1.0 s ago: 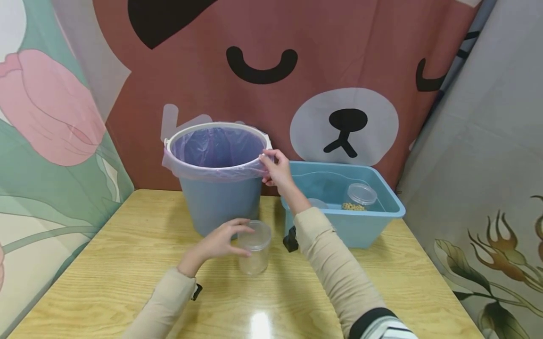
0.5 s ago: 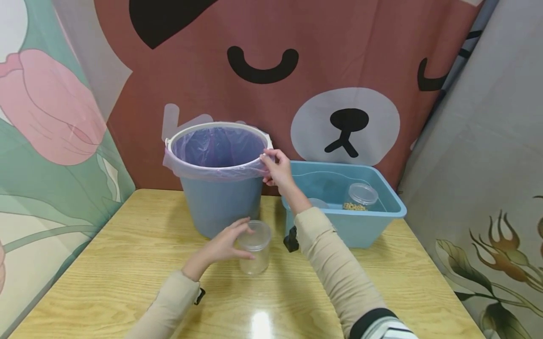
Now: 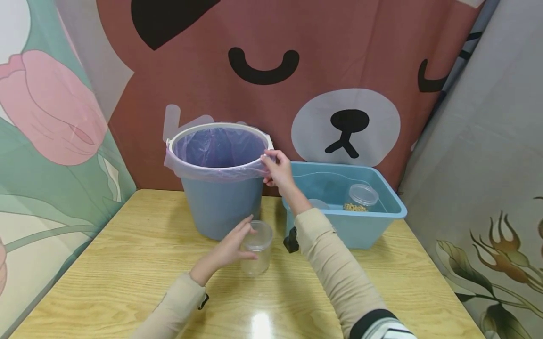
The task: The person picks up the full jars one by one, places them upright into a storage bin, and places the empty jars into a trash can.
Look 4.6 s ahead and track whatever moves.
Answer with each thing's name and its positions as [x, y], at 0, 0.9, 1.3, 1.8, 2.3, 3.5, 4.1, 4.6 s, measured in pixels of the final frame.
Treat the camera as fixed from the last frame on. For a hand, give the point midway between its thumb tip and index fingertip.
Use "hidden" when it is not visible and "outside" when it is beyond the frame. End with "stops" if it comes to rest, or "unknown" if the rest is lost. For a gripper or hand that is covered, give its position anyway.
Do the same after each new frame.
empty clear plastic jar with lid: [255, 249] [245, 247] [242, 242] [238, 233] [232, 221] [220, 180] [216, 149] [216, 129]
left hand: [258, 248] [251, 237] [247, 228] [241, 220] [232, 209] [217, 162] [209, 126] [209, 107]

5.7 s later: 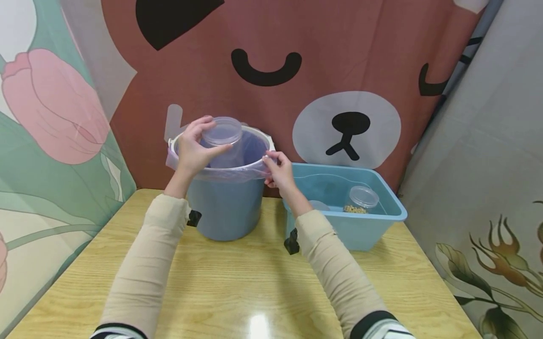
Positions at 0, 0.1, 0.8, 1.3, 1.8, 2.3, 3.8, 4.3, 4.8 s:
empty clear plastic jar with lid: [223, 148] [224, 151] [224, 158] [223, 159] [229, 161] [229, 159] [236, 153] [241, 155] [242, 161]
left hand: [224, 134] [224, 138] [226, 147] [226, 144] [229, 150] [231, 154] [236, 139] [242, 145] [238, 137]

